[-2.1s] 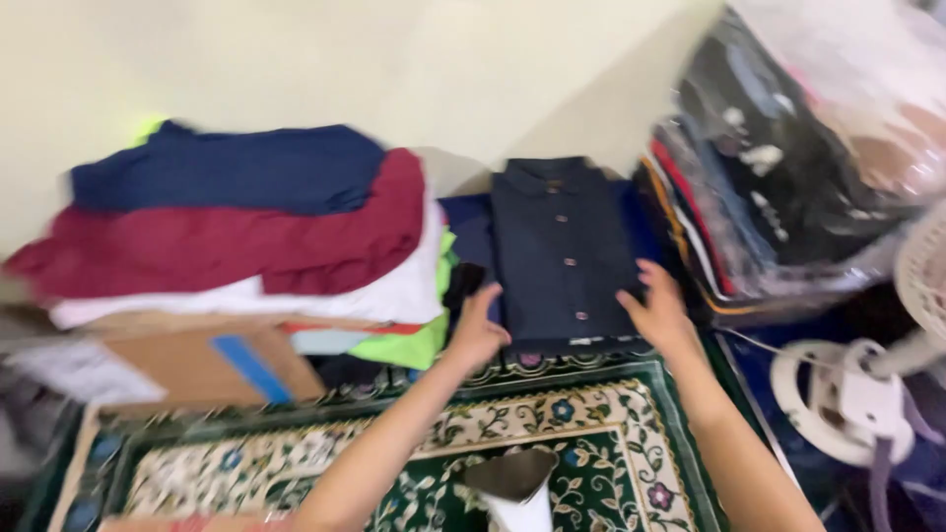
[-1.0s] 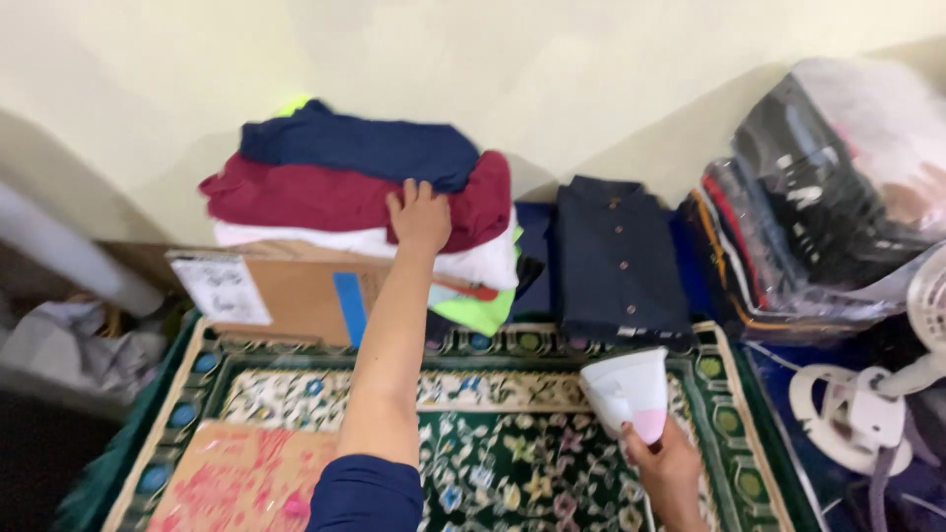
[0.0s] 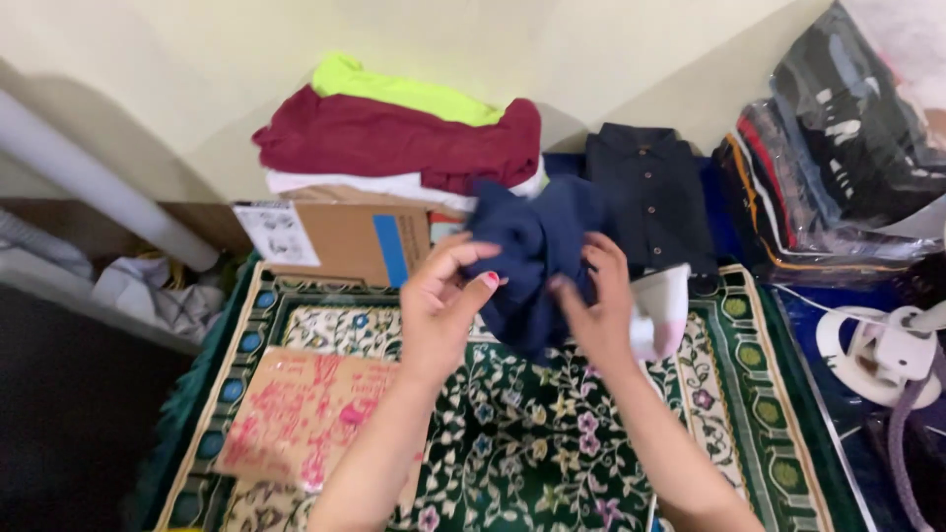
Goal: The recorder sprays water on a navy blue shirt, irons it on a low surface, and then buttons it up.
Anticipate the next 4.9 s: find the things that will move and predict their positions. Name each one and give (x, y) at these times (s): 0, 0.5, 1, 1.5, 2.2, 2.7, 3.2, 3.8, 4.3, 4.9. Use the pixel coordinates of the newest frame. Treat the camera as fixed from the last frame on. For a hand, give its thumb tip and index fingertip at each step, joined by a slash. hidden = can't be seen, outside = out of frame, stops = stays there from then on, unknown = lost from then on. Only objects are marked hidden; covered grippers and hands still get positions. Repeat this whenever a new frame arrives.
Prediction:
navy blue long-sleeved shirt: (532, 259) (462, 460) (428, 459) outside outside (254, 342) (363, 400) (367, 377) (340, 365) (345, 446)
cardboard sheet with red print and a black arrow on the back: (313, 421) (313, 421) (304, 417) (306, 348) (198, 344) stops
left hand: (490, 267)/(493, 256) (369, 374)/(381, 345) (342, 515)/(325, 463) (342, 397)/(344, 379) (270, 344)/(286, 328) outside/(28, 172) (184, 331)/(187, 328) (302, 423)/(286, 421) (189, 378)/(195, 361) (175, 306)/(179, 287)
right hand: (556, 280)/(590, 251) (572, 343)/(572, 330) (517, 474)/(517, 455) (577, 450)/(574, 396) (331, 489)/(343, 435) (530, 424)/(547, 393) outside (373, 352)/(371, 311) (487, 275)/(481, 259) (592, 328)/(609, 319)

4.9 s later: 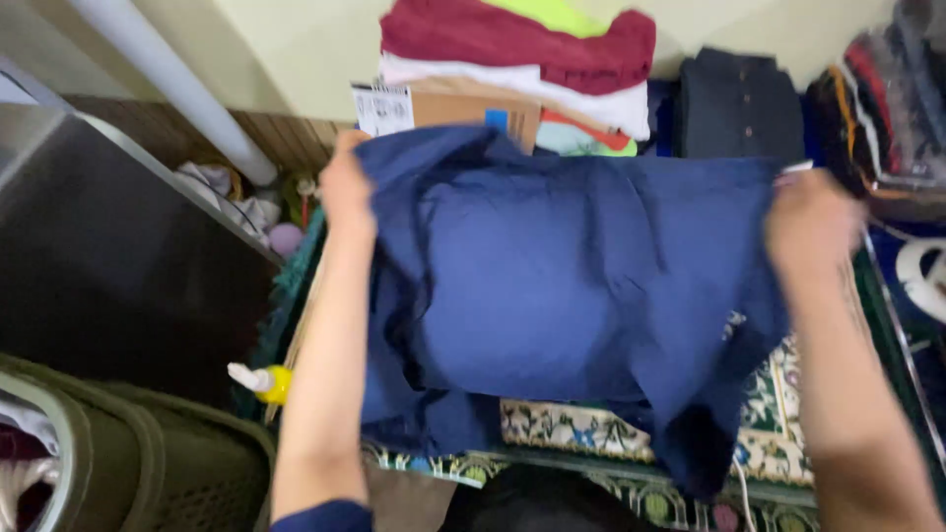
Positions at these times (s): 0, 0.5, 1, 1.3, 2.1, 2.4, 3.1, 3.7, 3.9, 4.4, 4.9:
navy blue long-sleeved shirt: (554, 281) (535, 328) (535, 336) (545, 368) (545, 345) (546, 346) (543, 363) (552, 369) (555, 367) (548, 377) (545, 324)
cardboard sheet with red print and a black arrow on the back: (380, 208) (380, 208) (380, 208) (380, 208) (380, 208) (380, 208) (423, 223) (436, 118) (423, 128) stops
left hand: (371, 167)/(370, 151) (448, 348)/(448, 326) (474, 283)/(475, 260) (441, 337)/(465, 332) (465, 278)/(470, 250) (511, 339)/(515, 313) (412, 267)/(397, 276) (452, 147)/(446, 138) (474, 233)/(451, 219) (463, 318)/(451, 312) (506, 259)/(499, 231)
right hand: (757, 206)/(769, 201) (573, 359)/(577, 342) (589, 293)/(617, 275) (632, 331)/(629, 315) (631, 279)/(651, 253) (626, 306)/(632, 285) (587, 289)/(589, 271) (657, 300)/(678, 294) (653, 302)/(668, 300) (663, 332)/(658, 334) (594, 262)/(605, 236)

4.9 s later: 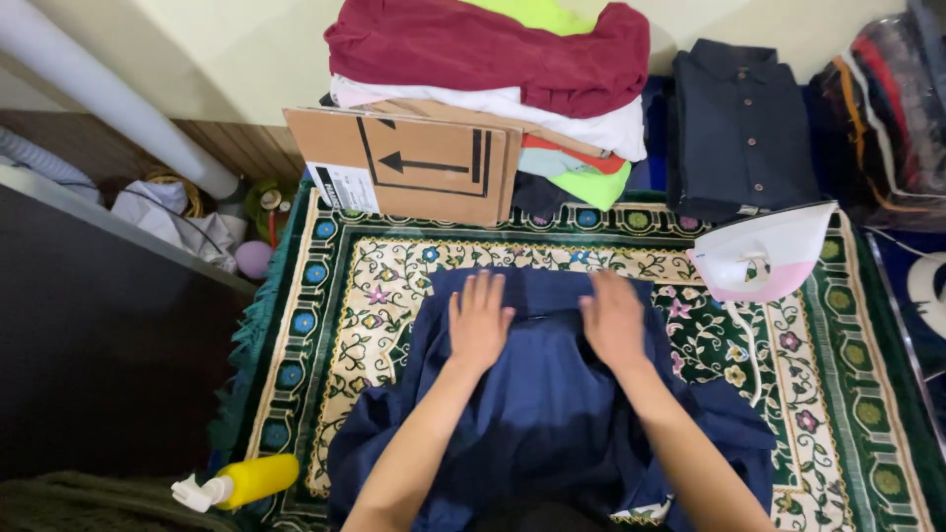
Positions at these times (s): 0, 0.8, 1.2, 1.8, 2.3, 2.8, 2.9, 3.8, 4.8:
navy blue long-sleeved shirt: (544, 392) (505, 424) (505, 424) (505, 424) (505, 424) (505, 424) (505, 424) (505, 424) (474, 372)
white and pink iron: (758, 256) (758, 256) (758, 256) (758, 256) (758, 256) (758, 256) (758, 256) (732, 238) (496, 282)
yellow spray bottle: (248, 480) (248, 480) (244, 459) (485, 378) (522, 407) (526, 416) (501, 418) (389, 224) (384, 220)
left hand: (495, 303)/(486, 272) (355, 410)/(337, 389) (221, 471)/(164, 474) (482, 343)/(474, 317) (431, 325)/(429, 302) (454, 359)/(461, 339) (451, 375)/(459, 351) (406, 247)/(374, 214) (415, 299)/(407, 297)
right hand: (594, 301)/(604, 271) (414, 362)/(413, 331) (241, 485)/(204, 449) (468, 344)/(468, 306) (509, 339)/(522, 348) (504, 343)/(516, 351) (471, 351)/(486, 356) (733, 261)/(760, 245) (453, 284)/(478, 264)

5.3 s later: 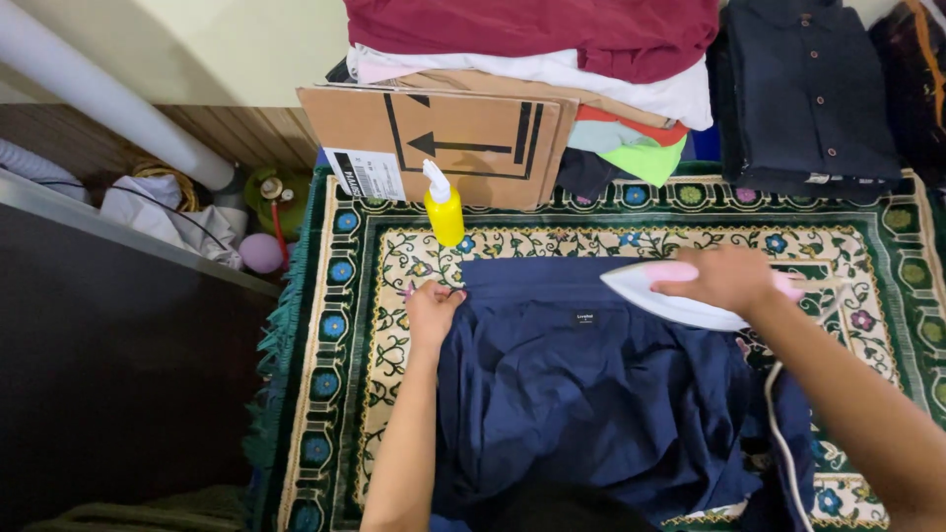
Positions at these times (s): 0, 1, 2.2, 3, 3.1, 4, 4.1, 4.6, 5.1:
navy blue long-sleeved shirt: (591, 392) (580, 402) (598, 406) (605, 419) (607, 421) (625, 424) (634, 423) (634, 402) (638, 399)
white and pink iron: (695, 291) (546, 286) (545, 284) (682, 288) (699, 289) (579, 290) (631, 287) (721, 268) (710, 272)
left hand: (461, 297)/(450, 295) (443, 293)/(437, 295) (453, 294)/(441, 293) (455, 294)/(444, 296) (454, 295)/(443, 297) (437, 300)/(424, 290) stops
right hand: (647, 289)/(673, 269) (495, 285)/(523, 263) (502, 281)/(528, 257) (638, 262)/(671, 251) (655, 258)/(690, 250) (529, 284)/(554, 263) (576, 274)/(603, 256) (676, 272)/(691, 241) (665, 272)/(685, 248)

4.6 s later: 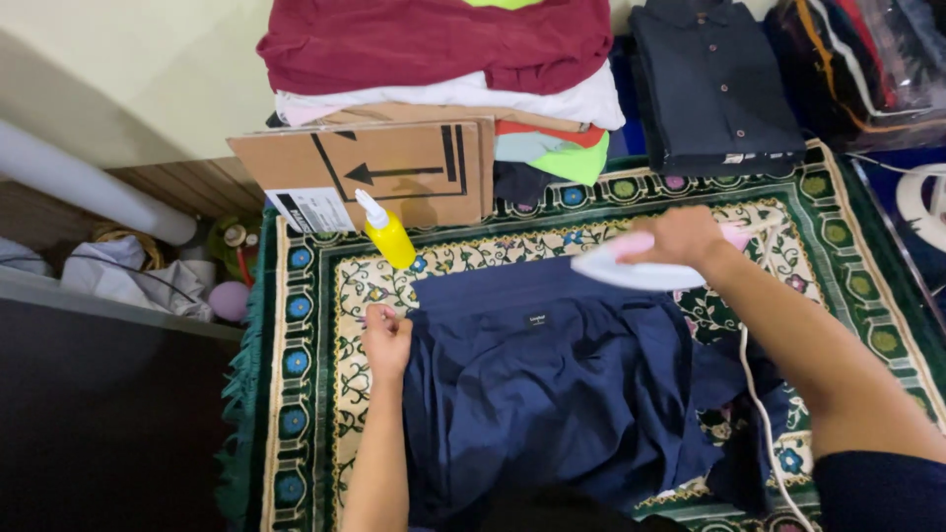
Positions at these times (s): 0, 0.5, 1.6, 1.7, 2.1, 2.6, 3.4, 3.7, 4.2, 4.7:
navy blue long-sleeved shirt: (550, 392) (556, 388) (556, 395) (557, 390) (558, 378) (561, 383) (564, 385) (563, 400) (578, 414) (593, 159)
white and pink iron: (655, 257) (644, 262) (631, 269) (665, 266) (787, 270) (803, 280) stops
left hand: (401, 321)/(390, 315) (403, 321)/(392, 316) (403, 318)/(391, 314) (403, 318)/(392, 314) (418, 311)/(405, 300) (436, 306)/(438, 285) (428, 290)/(432, 288) (445, 339)/(447, 346) (390, 332)/(388, 318) (402, 146)/(406, 144)
right hand: (623, 266)/(635, 236) (613, 268)/(631, 243) (583, 271)/(607, 247) (618, 267)/(642, 243) (722, 256)/(746, 228) (645, 284)/(641, 262) (666, 267)/(666, 267) (668, 304)/(665, 309) (734, 318)/(727, 308) (907, 40)/(919, 29)

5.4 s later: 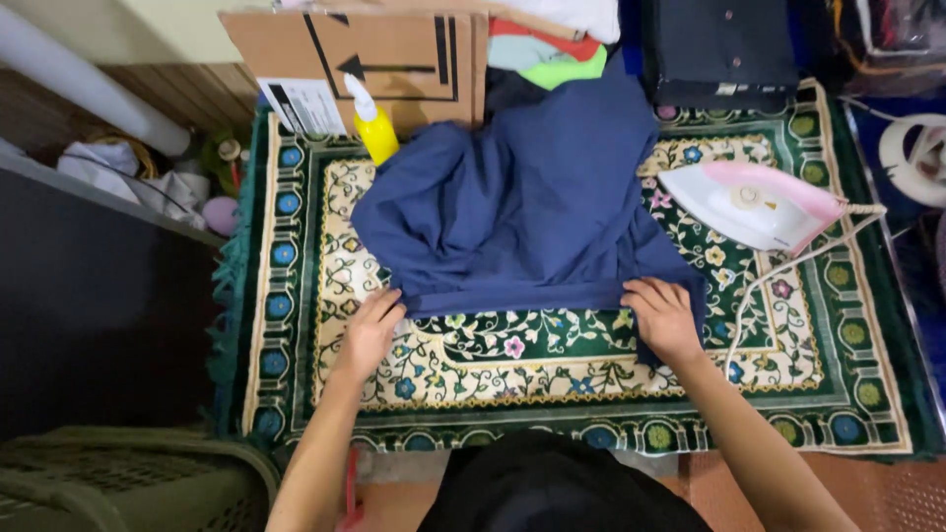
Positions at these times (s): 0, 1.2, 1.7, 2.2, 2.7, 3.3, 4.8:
navy blue long-sleeved shirt: (532, 207) (525, 211) (513, 210) (505, 211) (509, 215) (507, 209) (515, 222)
white and pink iron: (754, 204) (590, 330) (618, 344) (633, 367) (587, 368) (578, 358) (452, 362)
left hand: (396, 316)/(404, 307) (455, 326)/(450, 302) (398, 317)/(374, 290) (394, 318)/(369, 299) (386, 320)/(364, 298) (385, 319)/(366, 303) (383, 328)/(375, 312)
right hand: (636, 304)/(623, 302) (560, 335)/(583, 310) (585, 323)/(622, 316) (608, 333)/(650, 339) (558, 354)/(597, 347) (547, 339)/(585, 330) (425, 336)/(456, 334)

